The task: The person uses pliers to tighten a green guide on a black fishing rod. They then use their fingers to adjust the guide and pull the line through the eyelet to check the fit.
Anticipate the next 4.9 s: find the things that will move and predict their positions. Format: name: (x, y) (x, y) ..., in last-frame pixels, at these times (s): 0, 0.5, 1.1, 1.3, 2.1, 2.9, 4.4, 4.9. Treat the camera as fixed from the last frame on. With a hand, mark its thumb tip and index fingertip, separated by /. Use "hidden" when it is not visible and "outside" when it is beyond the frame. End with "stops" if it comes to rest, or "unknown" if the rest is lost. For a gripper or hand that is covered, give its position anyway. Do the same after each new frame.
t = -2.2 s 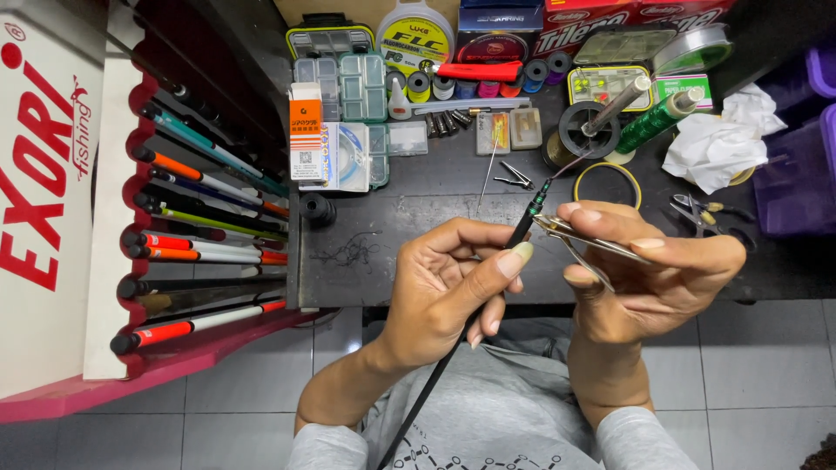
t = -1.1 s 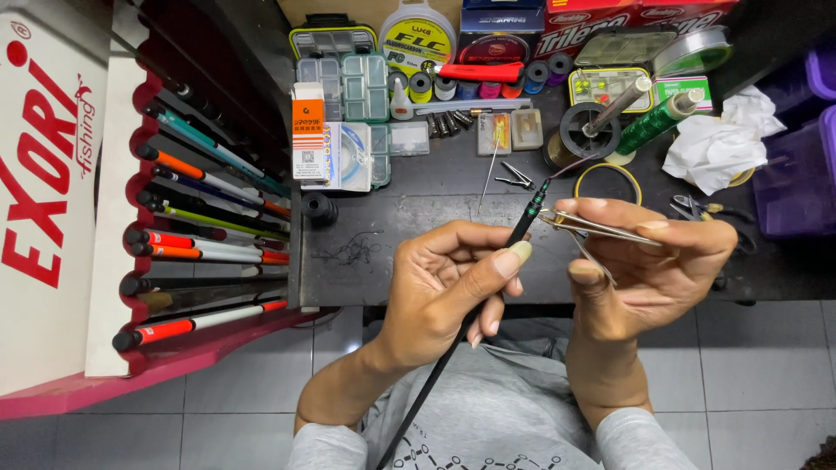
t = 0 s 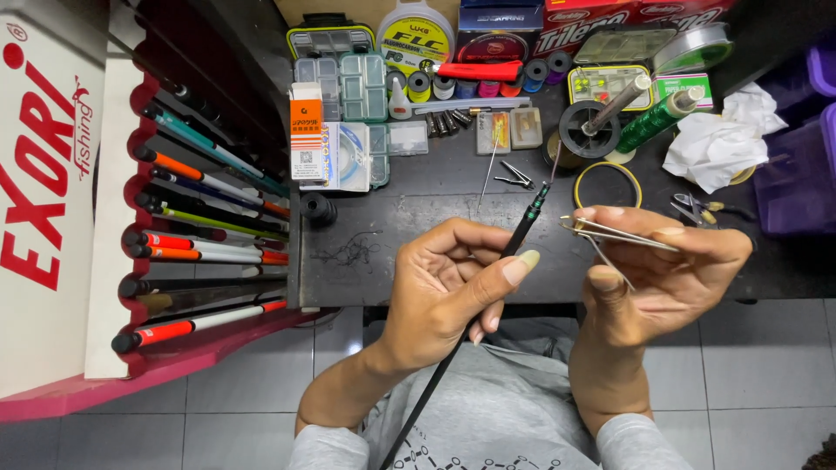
black telescopic fishing rod: (462, 337) (464, 338) (464, 339) (464, 339) (459, 338) (471, 321) (476, 314) (476, 315)
metal nail clipper: (614, 239) (585, 255) (580, 256) (580, 256) (607, 253) (608, 254) stops
left hand: (521, 269)/(513, 249) (527, 274)/(514, 254) (526, 272)/(513, 250) (526, 272)/(514, 250) (504, 258)/(532, 257) (524, 245)/(511, 187) (525, 234)/(531, 201) (522, 226)/(544, 210)
right hand: (600, 264)/(676, 241) (563, 280)/(646, 272) (560, 284)/(640, 272) (559, 284)/(641, 269) (588, 288)/(671, 263) (589, 285)/(670, 258) stops

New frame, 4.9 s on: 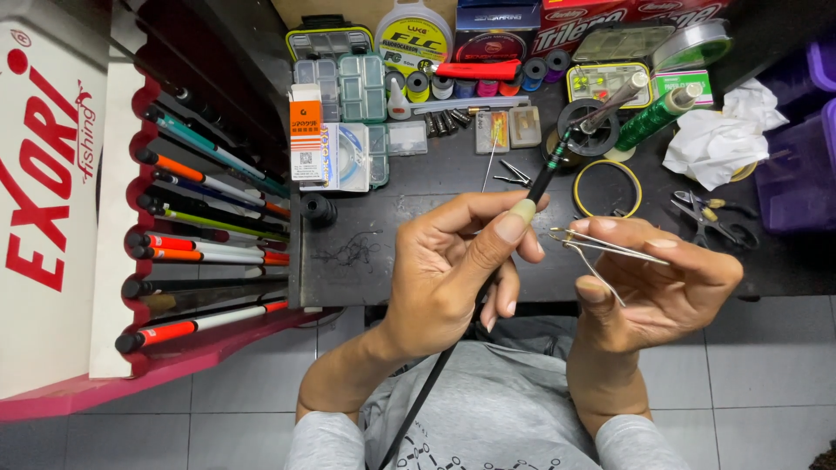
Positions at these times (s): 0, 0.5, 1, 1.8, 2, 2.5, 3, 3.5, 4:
black telescopic fishing rod: (470, 313) (472, 310) (451, 303) (431, 313) (430, 318) (426, 332) (435, 343) (442, 348) (441, 345)
metal nail clipper: (606, 251) (608, 250) (608, 228) (582, 220) (608, 214) (629, 202) (611, 203) stops
left hand: (516, 224)/(538, 209) (508, 220)/(545, 199) (500, 205)/(514, 186) (480, 227)/(477, 204) (478, 239)/(477, 217) (476, 254)/(473, 231) (487, 274)/(484, 257) (483, 285)/(498, 277) (482, 285)/(495, 274)
right hand: (589, 283)/(667, 251) (591, 286)/(665, 253) (619, 245)/(658, 222) (584, 233)/(587, 228) (610, 225)/(613, 228) (628, 212)/(640, 207) (580, 232)/(573, 222) (511, 263)/(478, 257) (507, 263)/(475, 257)

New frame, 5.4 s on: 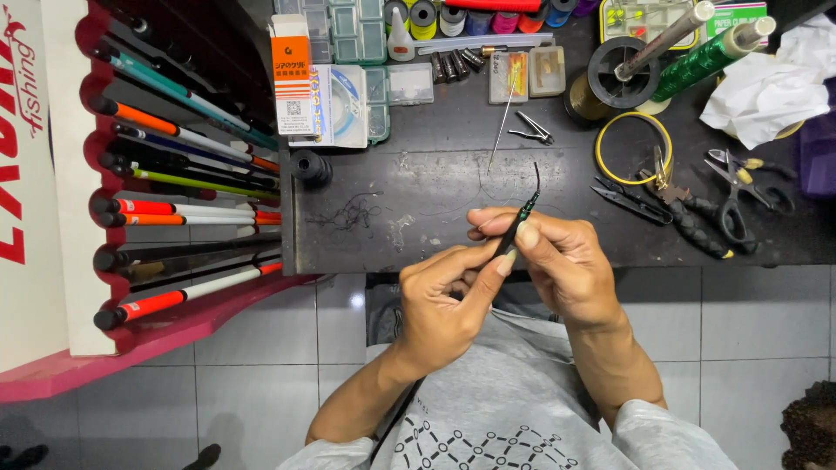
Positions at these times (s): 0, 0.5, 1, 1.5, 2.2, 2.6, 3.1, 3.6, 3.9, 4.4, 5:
black telescopic fishing rod: (448, 333) (449, 329) (452, 330) (448, 331) (443, 327) (442, 321) (442, 320) (443, 319) (447, 320) (455, 327) (465, 328)
metal nail clipper: (660, 170) (660, 170) (660, 170) (660, 170) (660, 170) (660, 170) (660, 158) (678, 155) (688, 162) (643, 214) (605, 256)
left hand: (503, 259)/(502, 242) (504, 251)/(501, 232) (509, 259)/(507, 236) (509, 259)/(502, 235) (499, 252)/(492, 212) (496, 246)/(503, 206) (495, 248)/(496, 201) (494, 250)/(488, 197) (493, 255)/(496, 203) (516, 263)/(497, 209) (527, 264)/(523, 215)
right hand: (523, 231)/(487, 229) (512, 233)/(482, 216) (556, 206)/(502, 223) (532, 221)/(508, 218) (637, 187)/(616, 184) (760, 173)/(742, 174) (664, 166)/(687, 163) (682, 165)/(691, 165) (691, 167)/(694, 182) (652, 231)/(693, 177) (586, 289)/(663, 269)

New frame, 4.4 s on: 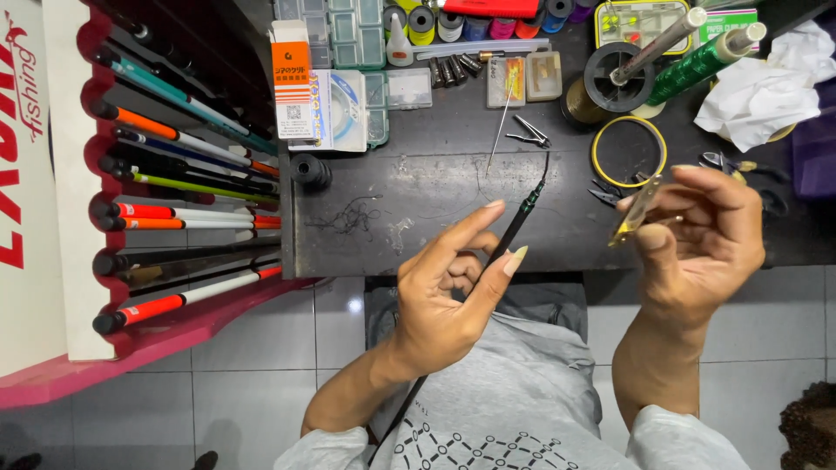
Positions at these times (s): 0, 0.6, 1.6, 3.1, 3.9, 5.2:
black telescopic fishing rod: (453, 326) (463, 328) (461, 328) (458, 318) (443, 303) (458, 327)
metal nail clipper: (636, 211) (599, 252) (583, 252) (682, 187) (660, 187) (673, 192)
left hand: (513, 263)/(494, 210) (524, 264)/(519, 215) (522, 264)/(517, 215) (517, 254)/(513, 218) (505, 235)/(495, 204) (520, 254)/(518, 221)
right hand: (647, 230)/(686, 177) (582, 287)/(657, 268) (563, 281)/(638, 269) (687, 189)/(695, 196) (673, 172)/(686, 190) (555, 180)/(549, 190)

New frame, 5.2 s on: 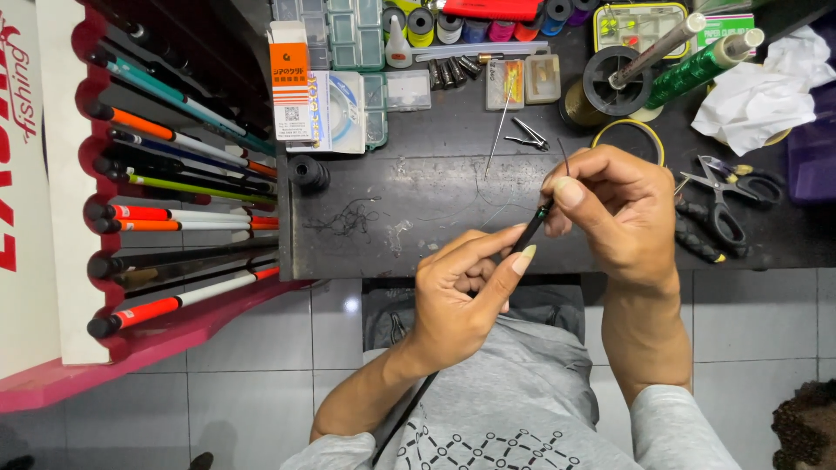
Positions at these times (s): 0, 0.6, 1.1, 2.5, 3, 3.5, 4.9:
black telescopic fishing rod: (461, 330) (464, 332) (462, 334) (441, 258) (438, 262) (429, 254) (438, 236)
left hand: (523, 257)/(522, 224) (523, 262)/(519, 224) (520, 261)/(518, 227) (417, 230)/(419, 203) (373, 325)/(392, 307) (388, 384)/(390, 335) (426, 286)/(414, 250)
right hand: (559, 184)/(552, 193) (563, 189)/(541, 195) (574, 192)/(539, 188) (441, 232)/(457, 248) (467, 149)/(482, 183) (508, 39)/(518, 78) (431, 229)/(427, 234)

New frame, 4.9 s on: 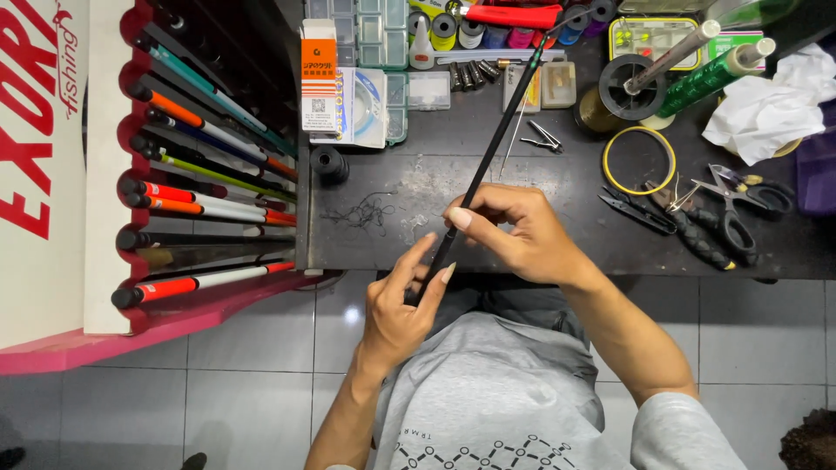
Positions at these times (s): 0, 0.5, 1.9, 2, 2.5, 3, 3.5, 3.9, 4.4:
black telescopic fishing rod: (457, 222) (460, 230) (431, 271) stops
left hand: (442, 272)/(432, 237) (455, 266)/(461, 225) (462, 246)/(469, 203) (461, 245)/(470, 203) (464, 246)/(470, 204) (465, 245)/(469, 202) (459, 254)/(447, 206) (458, 255)/(439, 201) (416, 293)/(415, 256)
right hand: (452, 213)/(447, 218) (520, 144)/(499, 127) (479, 195)/(474, 207) (481, 193)/(476, 207) (488, 187)/(479, 210) (476, 206)/(472, 213) (474, 210)/(472, 221) (467, 229)/(464, 229) (478, 182)/(478, 185)

